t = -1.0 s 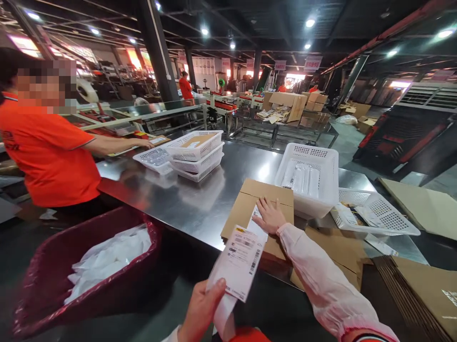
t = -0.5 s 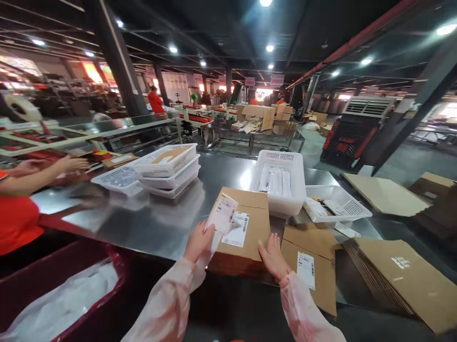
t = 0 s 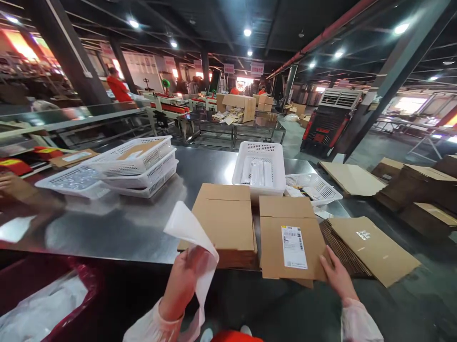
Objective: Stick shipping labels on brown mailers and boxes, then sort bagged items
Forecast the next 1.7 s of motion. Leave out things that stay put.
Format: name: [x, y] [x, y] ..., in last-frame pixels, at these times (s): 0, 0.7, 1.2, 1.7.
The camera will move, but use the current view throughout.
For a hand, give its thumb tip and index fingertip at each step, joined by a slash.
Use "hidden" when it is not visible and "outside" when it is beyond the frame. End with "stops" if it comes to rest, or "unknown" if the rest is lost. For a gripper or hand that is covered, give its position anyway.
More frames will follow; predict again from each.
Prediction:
flat brown cardboard box: [291, 237] [272, 240] stops
strip of white shipping labels: [207, 234] [221, 281] [216, 254] [175, 260]
right hand: [313, 252]/[320, 242] [223, 254]/[224, 251] [221, 205]/[223, 203] [208, 266]/[202, 249]

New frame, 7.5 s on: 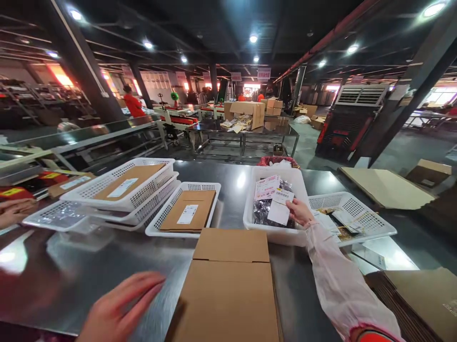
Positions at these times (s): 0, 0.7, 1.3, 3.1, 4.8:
flat brown cardboard box: [228, 290] [228, 290] [228, 290] [228, 290] [242, 278]
strip of white shipping labels: [281, 206] [297, 276] [351, 320] outside outside
left hand: [157, 293]/[163, 285] [287, 262]/[292, 265] [339, 298]/[332, 300] unknown
right hand: [281, 201]/[282, 200] [312, 266]/[297, 261] [379, 316]/[356, 304] outside [278, 322]/[290, 280]

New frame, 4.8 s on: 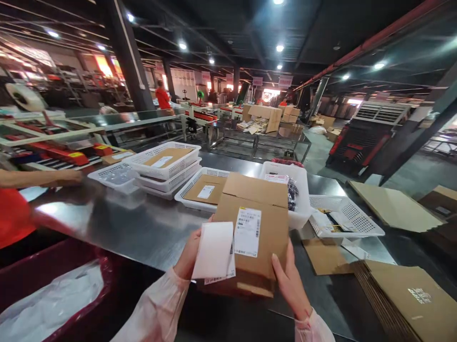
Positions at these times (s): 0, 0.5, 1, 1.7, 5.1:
flat brown cardboard box: [251, 228] [282, 189] [282, 189] [282, 189] hidden
strip of white shipping labels: [215, 252] [216, 282] [217, 319] [226, 341] [209, 331]
right hand: [273, 253]/[285, 239] [256, 261]/[252, 208] [234, 295]/[226, 297] [230, 279]/[229, 279] [219, 283]/[220, 253]

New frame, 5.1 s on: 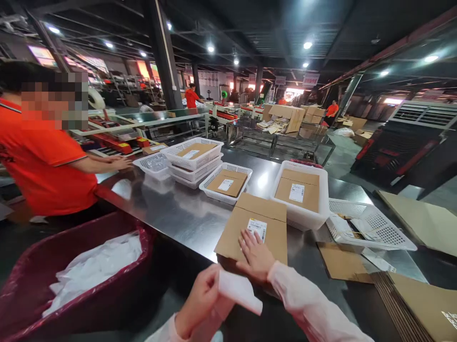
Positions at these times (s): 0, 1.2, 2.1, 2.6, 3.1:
strip of white shipping labels: [230, 296] hidden [135, 241] [134, 259] hidden
right hand: [237, 264]/[238, 239] [265, 209]/[253, 220] [156, 267]/[159, 270] [152, 238]/[154, 244] [183, 215]/[191, 214]

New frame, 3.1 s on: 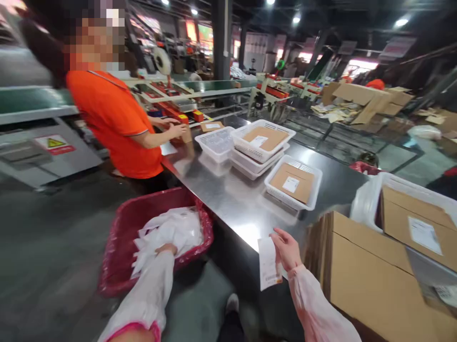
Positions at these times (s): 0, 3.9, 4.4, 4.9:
strip of white shipping labels: hidden [393, 225] [393, 225] outside
white plastic basket with yellow-green packets: hidden [442, 234] [423, 232] [423, 232]
right hand: [271, 234]/[273, 229] [422, 257]/[415, 261] [373, 223]/[376, 221] outside

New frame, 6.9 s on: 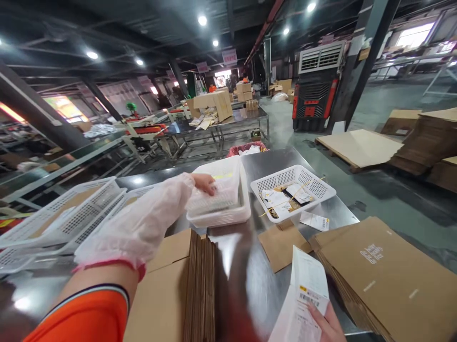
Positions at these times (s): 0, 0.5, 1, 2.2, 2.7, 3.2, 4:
strip of white shipping labels: [303, 299] [288, 283] [276, 268] [268, 287] [287, 280] [320, 273] outside
left hand: [212, 198]/[215, 195] [233, 214]/[229, 210] [233, 213]/[230, 210] [264, 275]/[268, 272] [264, 294]/[264, 297] [273, 220]/[277, 213] outside

